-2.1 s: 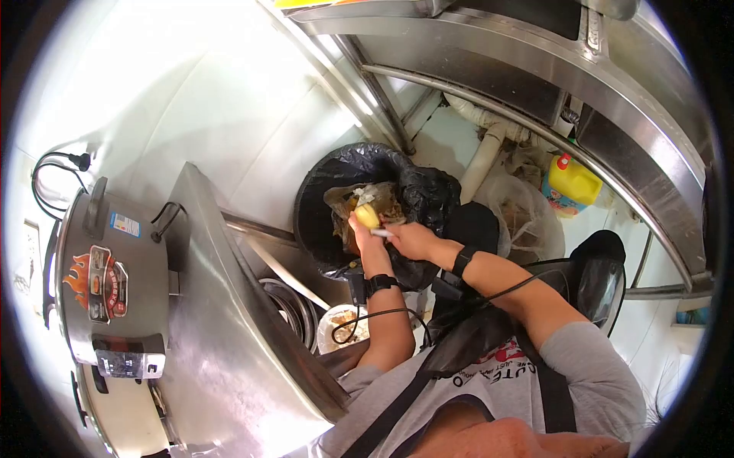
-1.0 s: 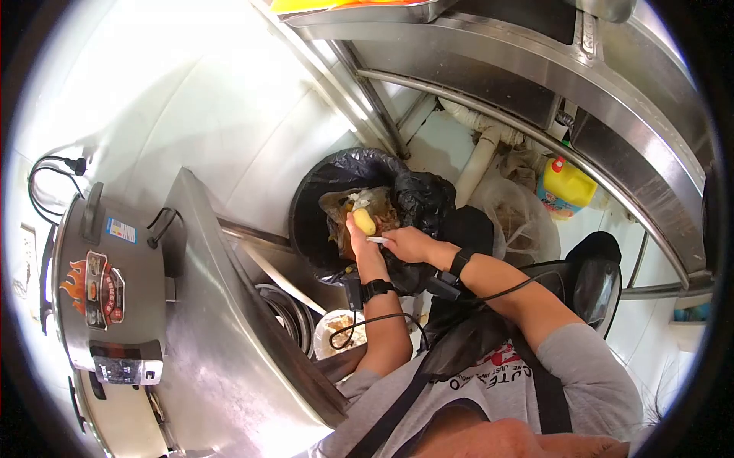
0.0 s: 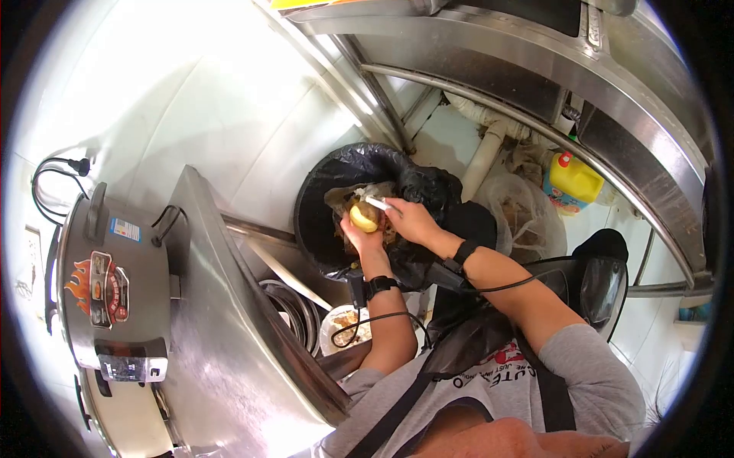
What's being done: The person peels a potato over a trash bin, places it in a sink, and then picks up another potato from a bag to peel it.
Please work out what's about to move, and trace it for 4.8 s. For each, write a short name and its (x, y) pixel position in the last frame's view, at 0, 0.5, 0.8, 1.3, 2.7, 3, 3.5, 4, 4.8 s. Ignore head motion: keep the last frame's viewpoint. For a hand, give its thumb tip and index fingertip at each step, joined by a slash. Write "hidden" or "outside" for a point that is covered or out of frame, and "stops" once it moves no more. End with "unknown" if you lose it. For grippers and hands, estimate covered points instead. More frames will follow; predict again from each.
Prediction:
peeled yellow potato: (364, 218) (368, 219) (375, 219) (373, 217) (377, 217) (366, 218) (367, 219) (368, 220) (372, 202)
white vegetable peeler: (377, 204) (383, 238) (381, 210) (384, 207) (385, 207) (381, 231) (383, 231) (380, 240) (386, 194)
left hand: (344, 213)/(361, 202) (350, 211)/(364, 205) (355, 205)/(365, 202) (357, 205)/(368, 203) (359, 204)/(377, 201) (348, 210)/(368, 203) (348, 213)/(367, 206) (351, 215)/(366, 208) (349, 203)/(362, 191)
right hand: (388, 212)/(387, 203) (393, 241)/(393, 238) (391, 216)/(392, 210) (392, 212)/(391, 205) (394, 215)/(394, 208) (393, 236)/(390, 229) (394, 235)/(395, 231) (392, 246)/(392, 240) (392, 203)/(393, 193)

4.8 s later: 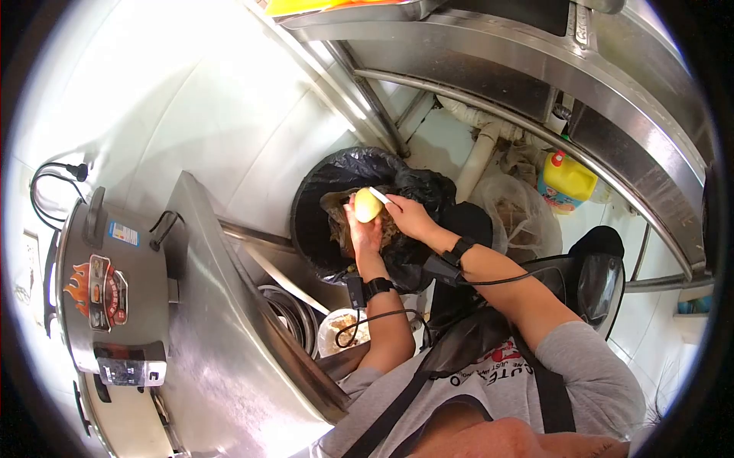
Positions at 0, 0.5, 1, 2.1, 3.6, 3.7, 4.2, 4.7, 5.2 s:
peeled yellow potato: (367, 205) (355, 215) (361, 225) (362, 220) (361, 219) (367, 214) (366, 219) stops
white vegetable peeler: (381, 197) (369, 215) (372, 225) (373, 229) (373, 212) (375, 211) (378, 205) (379, 215) (382, 236)
left hand: (344, 207)/(357, 194) (328, 217)/(355, 201) (338, 222)/(353, 211) (337, 216)/(357, 213) (340, 217)/(358, 208) (344, 211)/(361, 204) (344, 209)/(362, 203) (344, 214)/(363, 207) (344, 222)/(365, 211)
right hand: (387, 205)/(387, 196) (380, 221)/(377, 211) (384, 235)/(382, 220) (385, 238)/(382, 226) (383, 221)/(385, 209) (384, 221)/(385, 208) (388, 213)/(388, 201) (392, 226)/(391, 208) (396, 242)/(391, 225)

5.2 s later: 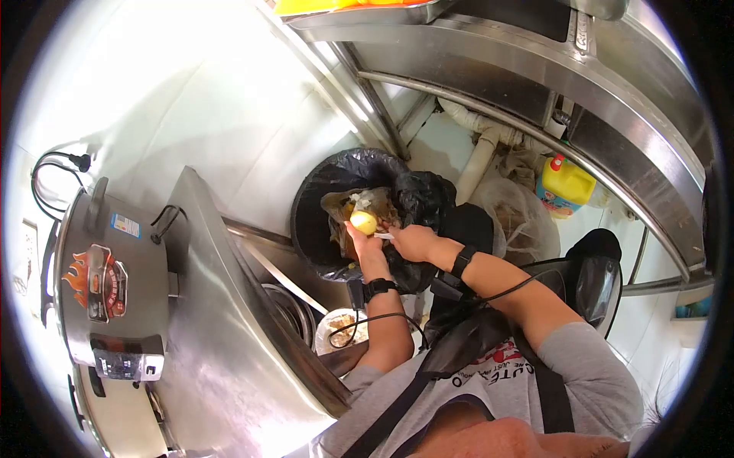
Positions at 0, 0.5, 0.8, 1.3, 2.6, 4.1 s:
peeled yellow potato: (364, 222) (370, 218) (360, 222) (371, 218) (371, 219) (346, 228)
white vegetable peeler: (383, 236) (371, 217) (378, 234) (383, 212) (380, 237) (389, 224)
left hand: (345, 222)/(366, 211) (352, 204)/(367, 203) (339, 214)/(360, 212) (353, 208)/(371, 205) (354, 213)/(367, 209) (325, 238)/(335, 223)
right hand: (396, 242)/(392, 225) (384, 227)/(379, 210) (392, 241)/(388, 229) (391, 215)/(391, 210) (392, 247)/(390, 231) (400, 240)/(390, 221)

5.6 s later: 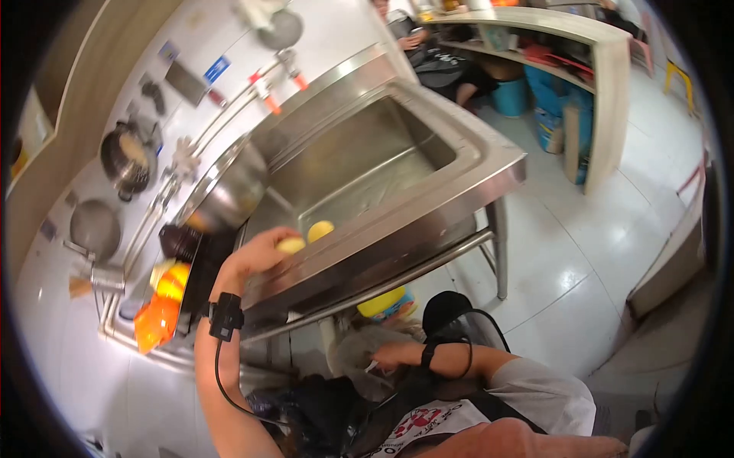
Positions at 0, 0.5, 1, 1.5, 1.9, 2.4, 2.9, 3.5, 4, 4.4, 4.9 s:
white vegetable peeler: (374, 366) (366, 358) (379, 344) (380, 346) (368, 339) (374, 332) (370, 323) (377, 312) (359, 339) (360, 340) (349, 333)
translucent plastic bag: (365, 357) (365, 357) (365, 357) (379, 356) (382, 355) (386, 355) (360, 358) (380, 355) (386, 367) (398, 367) (360, 362)
left hand: (289, 259)/(299, 240) (245, 218)/(263, 214) (354, 365)/(362, 365) (371, 354)/(375, 354) (388, 334)/(390, 334) (387, 336)/(391, 336) (380, 330)/(385, 329) (377, 343)/(379, 344) (393, 353)/(392, 352) (402, 348)/(403, 348) (349, 351)/(354, 346)
right hand: (378, 367)/(379, 363) (373, 359)/(377, 359) (385, 349)/(381, 338) (386, 349)/(381, 337) (376, 347)/(373, 333) (377, 341)/(380, 322) (374, 334)/(376, 321) (372, 327)/(376, 323) (358, 368)/(368, 358) (359, 369)/(370, 360) (351, 342)/(351, 337)

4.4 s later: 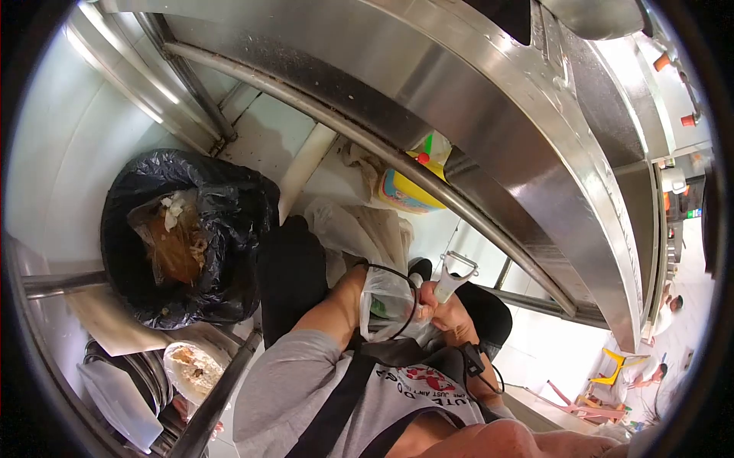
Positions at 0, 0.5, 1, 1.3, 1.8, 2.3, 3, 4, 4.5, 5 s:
white vegetable peeler: (452, 278) (423, 233) (451, 278) (266, 286) (164, 240) (167, 287) (168, 276) (166, 246) (166, 265) (166, 270)
brown-skinned potato: hidden (382, 244) (283, 239) (183, 230) (167, 248) (157, 249) (159, 248) (173, 249) (167, 243) (166, 242)
translucent plastic bag: (373, 269) (357, 237) (366, 234) stops
left hand: (381, 244)/(379, 242) (384, 236)/(392, 234) (264, 240)/(279, 200) (155, 229)/(174, 206) (148, 241)/(160, 229) (139, 247)/(151, 233) (139, 247)/(147, 233) (154, 237)/(166, 230) (148, 241)/(165, 229) (145, 245)/(162, 230)
right hand: (421, 311)/(434, 306) (415, 245)/(418, 237) (445, 291)/(460, 277) (291, 303)/(305, 269) (172, 245)/(175, 231) (172, 283)/(178, 280) (176, 275)/(178, 267) (177, 248)/(177, 236) (177, 270)/(175, 259) (179, 277)/(176, 264)

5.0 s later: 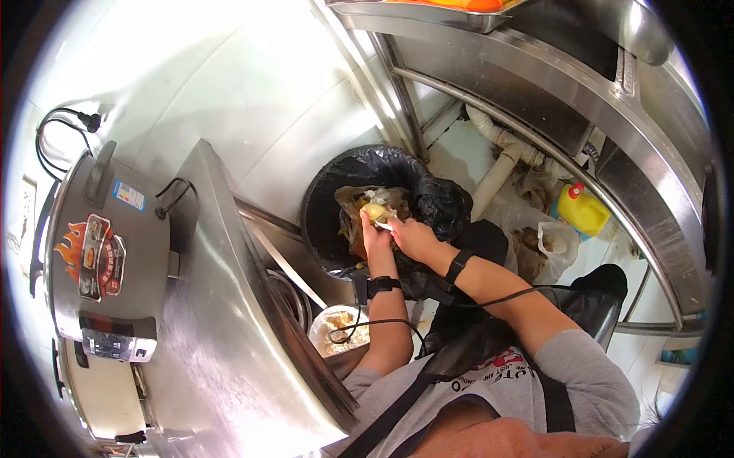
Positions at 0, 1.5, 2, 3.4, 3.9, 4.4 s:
white vegetable peeler: (384, 224) (386, 238) (392, 202) (393, 202) (396, 200) (386, 215)
left hand: (358, 210)/(374, 205) (355, 207)/(373, 206) (375, 202)/(388, 204) (374, 201)/(387, 203) (373, 201)/(385, 201) (357, 206)/(376, 204)
right hand: (396, 232)/(395, 223) (395, 238)/(396, 237) (401, 207)/(402, 203) (401, 208)/(403, 201) (405, 208)/(408, 200) (397, 221)/(401, 213)

